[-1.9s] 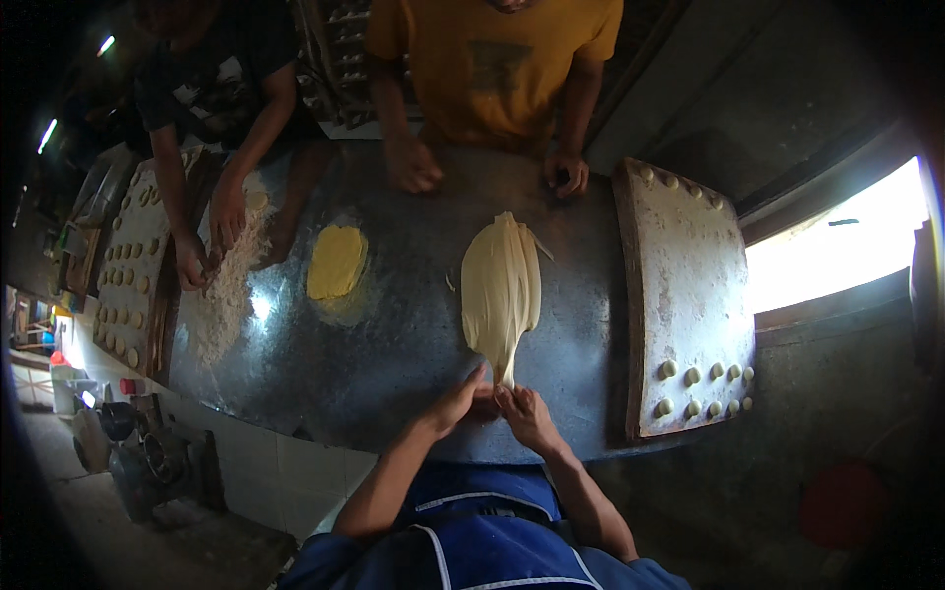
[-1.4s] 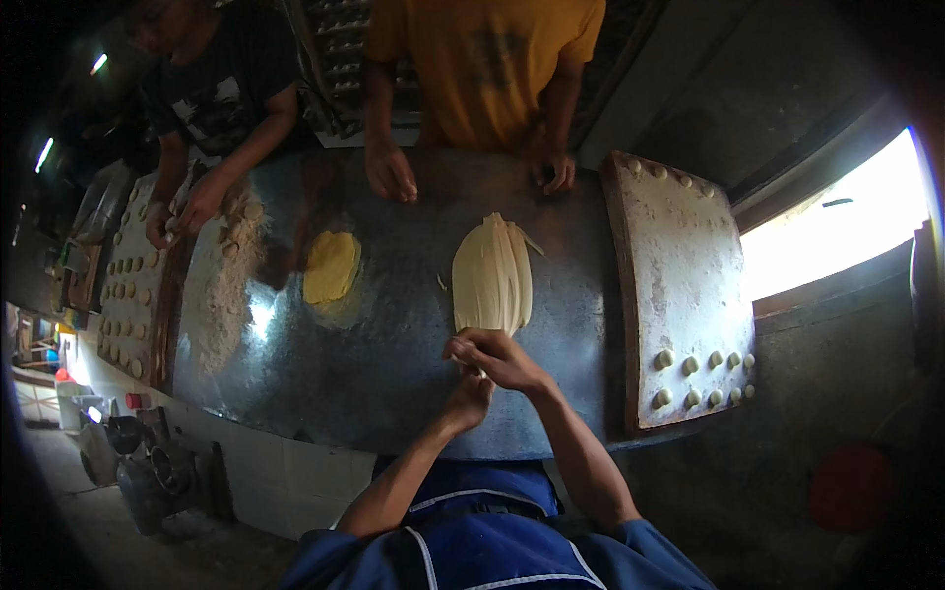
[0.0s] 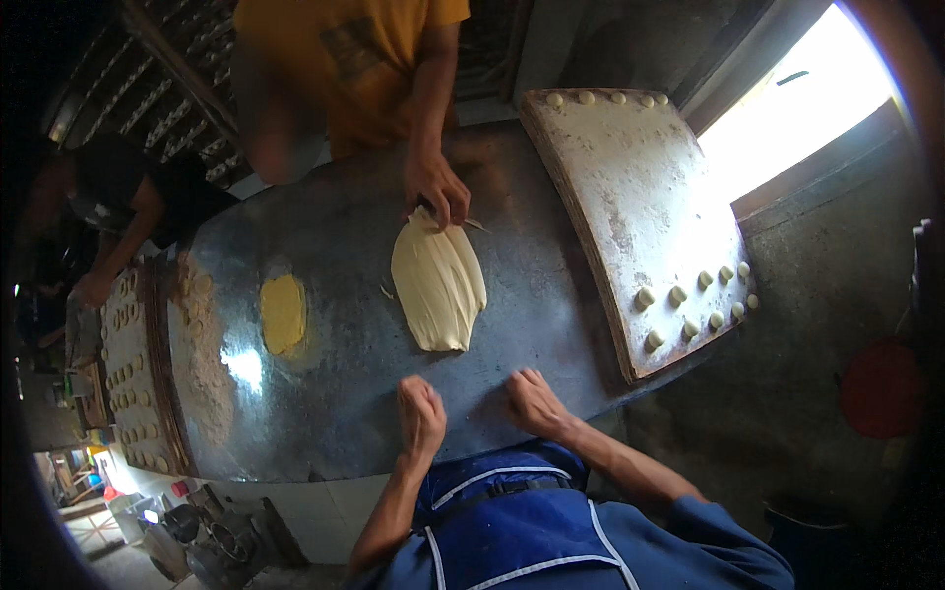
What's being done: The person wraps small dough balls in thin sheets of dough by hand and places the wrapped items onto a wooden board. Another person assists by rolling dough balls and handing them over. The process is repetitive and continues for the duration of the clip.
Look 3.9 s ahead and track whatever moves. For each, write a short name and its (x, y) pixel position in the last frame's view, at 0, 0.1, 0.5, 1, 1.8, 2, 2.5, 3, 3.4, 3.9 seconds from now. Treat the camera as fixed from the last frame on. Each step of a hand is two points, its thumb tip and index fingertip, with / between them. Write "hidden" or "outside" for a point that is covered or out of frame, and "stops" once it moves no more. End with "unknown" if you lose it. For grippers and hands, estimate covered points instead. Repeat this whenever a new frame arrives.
small dough ball: hidden (396, 395) hidden hidden (606, 225) stops
small dough ball: hidden hidden hidden hidden (591, 330) (649, 250) (628, 258) stops
left hand: (426, 382)/(412, 383) (408, 380)/(395, 381) (393, 370)/(382, 376) (403, 397)/(393, 401) (598, 243)/(606, 201) (607, 231)/(612, 192) (431, 367)/(408, 349) (429, 362)/(447, 367) (452, 335)/(461, 349) (474, 430)/(469, 437)
right hand: (510, 386)/(519, 375) (524, 366)/(535, 355) (500, 362)/(521, 351) (514, 397)/(524, 386) (580, 339)/(591, 313) (623, 263)/(674, 233) (561, 371)/(589, 334) (446, 360)/(453, 362) (465, 428)/(473, 424) (400, 368)/(408, 375)

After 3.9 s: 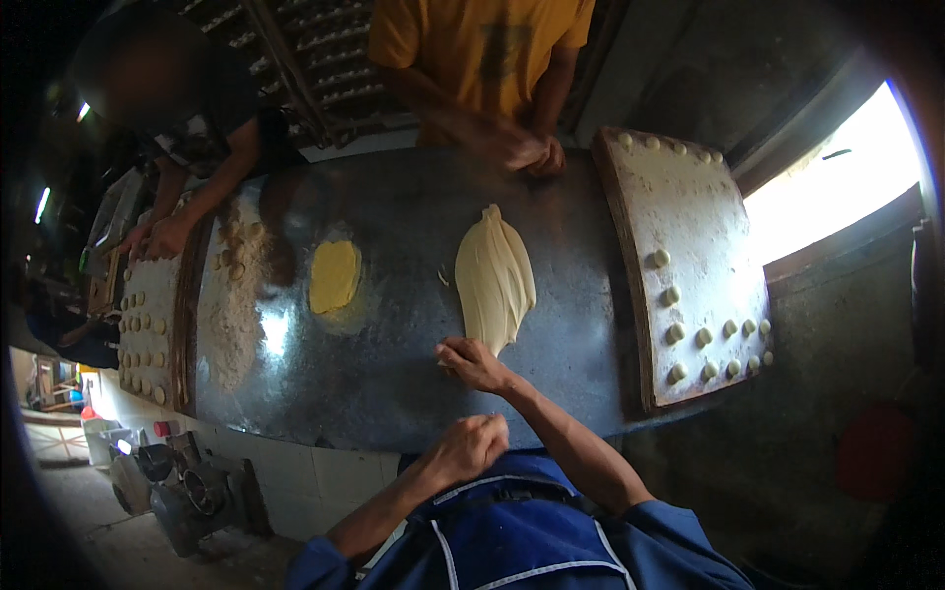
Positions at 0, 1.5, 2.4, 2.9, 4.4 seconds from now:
small dough ball: hidden hidden (393, 402) (696, 255) (693, 265)
left hand: (499, 425)/(492, 433) (427, 354)/(414, 351) (404, 404)/(410, 392) (689, 267)/(711, 239) (493, 351)/(499, 362)
right hand: (441, 352)/(445, 363) (537, 367)/(550, 362) (569, 394)/(576, 390) (704, 324)/(737, 310) (485, 401)/(476, 400)

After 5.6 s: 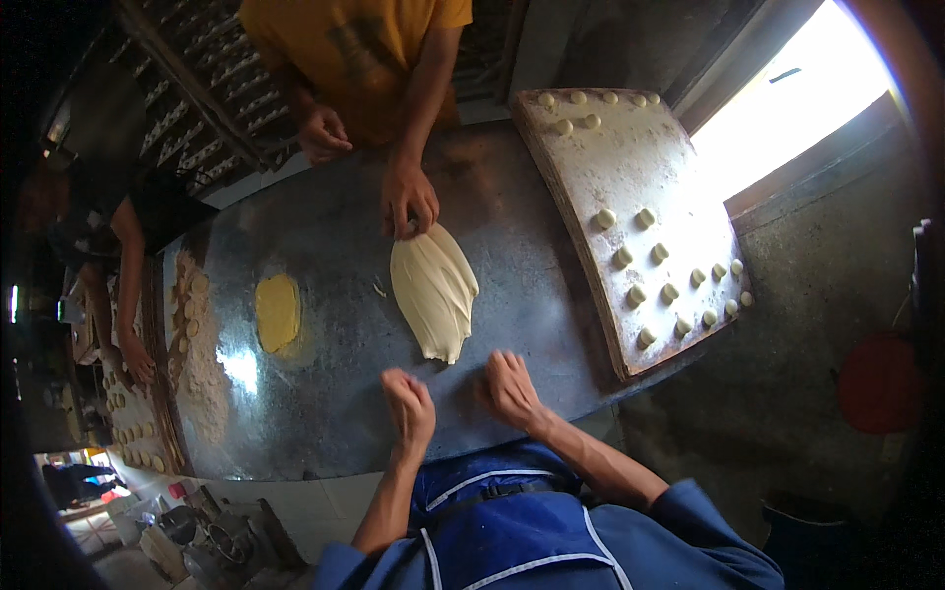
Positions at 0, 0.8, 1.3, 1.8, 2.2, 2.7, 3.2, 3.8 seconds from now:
small dough ball: hidden (375, 410) (361, 409) (551, 298) (679, 212) stops
left hand: (415, 378)/(401, 379) (382, 393)/(369, 395) (365, 399)/(355, 397) (558, 300)/(582, 284) (670, 223)/(690, 190) (448, 413)/(447, 410) (456, 373)/(473, 390) (456, 353)/(468, 363)
right hand: (485, 378)/(499, 371) (519, 379)/(524, 370) (509, 369)/(515, 367) (557, 377)/(552, 359) (691, 250)/(738, 229) (470, 354)/(472, 320) (461, 363)/(456, 379) (443, 387)/(429, 379)

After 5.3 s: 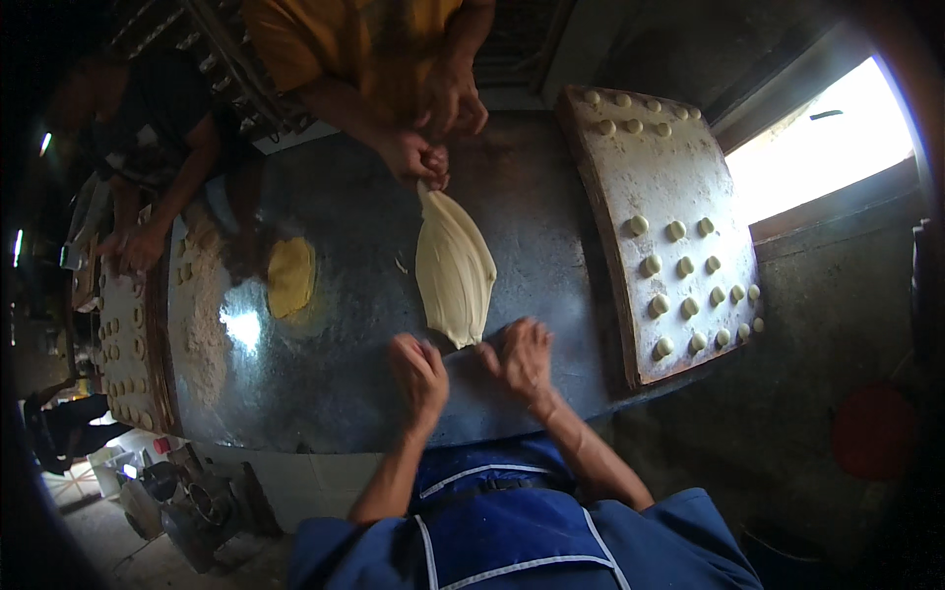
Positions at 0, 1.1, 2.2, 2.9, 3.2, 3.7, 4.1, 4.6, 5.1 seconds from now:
small dough ball: hidden hidden (776, 249) (734, 266) stops
small dough ball: hidden hidden hidden hidden hidden hidden (457, 430) (414, 402) (385, 380)
small dough ball: hidden hidden hidden hidden hidden (468, 447) (421, 368) hidden hidden
left hand: (425, 350)/(412, 353) (389, 368)/(380, 373) (719, 226)/(734, 202) (442, 342)/(427, 320) (467, 389)/(461, 380) (460, 336)/(471, 349) (460, 431)/(454, 435) (433, 353)/(421, 347) (394, 370)/(381, 368)
right hand: (488, 360)/(512, 346) (506, 373)/(516, 366) (765, 249)/(812, 254) (542, 397)/(545, 381) (455, 336)/(447, 350) (459, 450)/(448, 442) (414, 378)/(399, 366) (467, 368)/(488, 347) (533, 383)/(544, 374)

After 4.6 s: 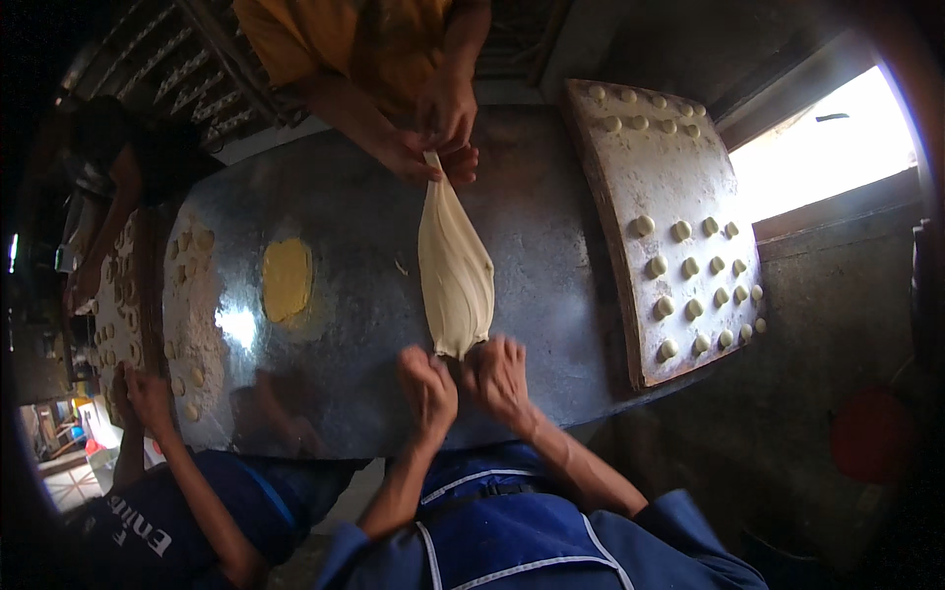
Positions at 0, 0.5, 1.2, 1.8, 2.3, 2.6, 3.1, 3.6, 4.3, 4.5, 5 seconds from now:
small dough ball: (418, 408) (386, 384) (480, 343) (600, 285) (743, 230) stops
left hand: (434, 356)/(422, 350) (395, 373)/(382, 372) (379, 368)/(372, 365) (574, 308)/(606, 292) (736, 236)/(752, 207) (680, 290)/(685, 253) (447, 359)/(450, 356) (470, 371)/(477, 402) (485, 390)/(480, 392) (471, 423)/(468, 428) (425, 371)/(412, 369)
right hand: (470, 370)/(491, 348) (536, 384)/(547, 375) (552, 344)/(558, 339) (535, 392)/(532, 378) (754, 271)/(789, 257) (720, 323)/(745, 312) (473, 332)/(467, 301) (474, 360)/(470, 383) (417, 372)/(410, 362) (433, 384)/(429, 371) (492, 390)/(506, 376)

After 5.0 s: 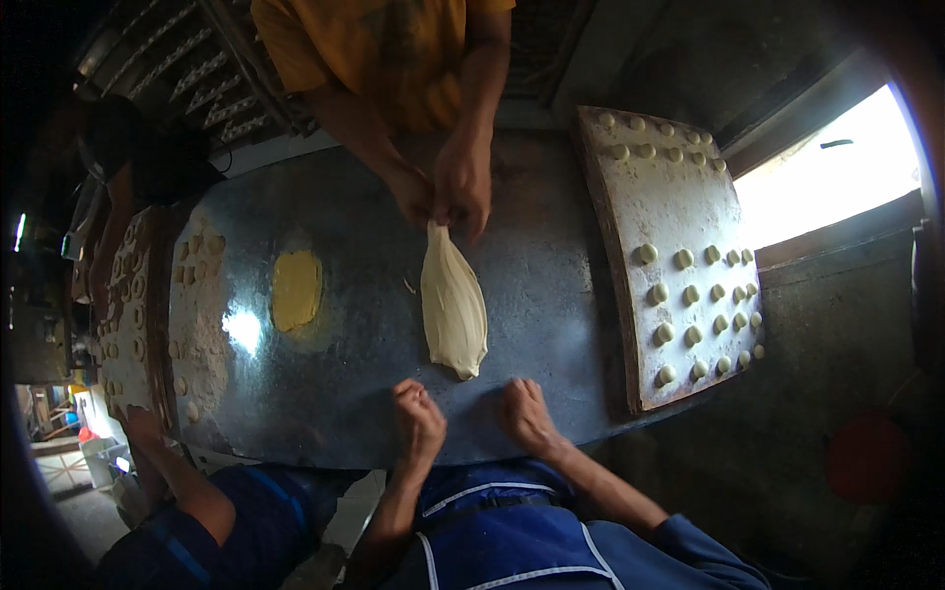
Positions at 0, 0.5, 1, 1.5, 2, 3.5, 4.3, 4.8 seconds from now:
small dough ball: hidden hidden (406, 395) (389, 406) (628, 204) stops
small dough ball: hidden hidden hidden hidden (719, 185) (666, 202) stops
left hand: (427, 388)/(414, 386) (379, 359)/(366, 358) (401, 382)/(393, 384) (384, 409)/(393, 398) (628, 214)/(632, 166) (462, 376)/(470, 391) (430, 381)/(416, 377) (395, 386)/(381, 386)
right hand: (491, 409)/(505, 395) (523, 361)/(536, 355) (507, 405)/(512, 396) (545, 401)/(548, 389) (693, 190)/(750, 181) (429, 382)/(415, 375) (473, 413)/(486, 404) (530, 395)/(535, 388)

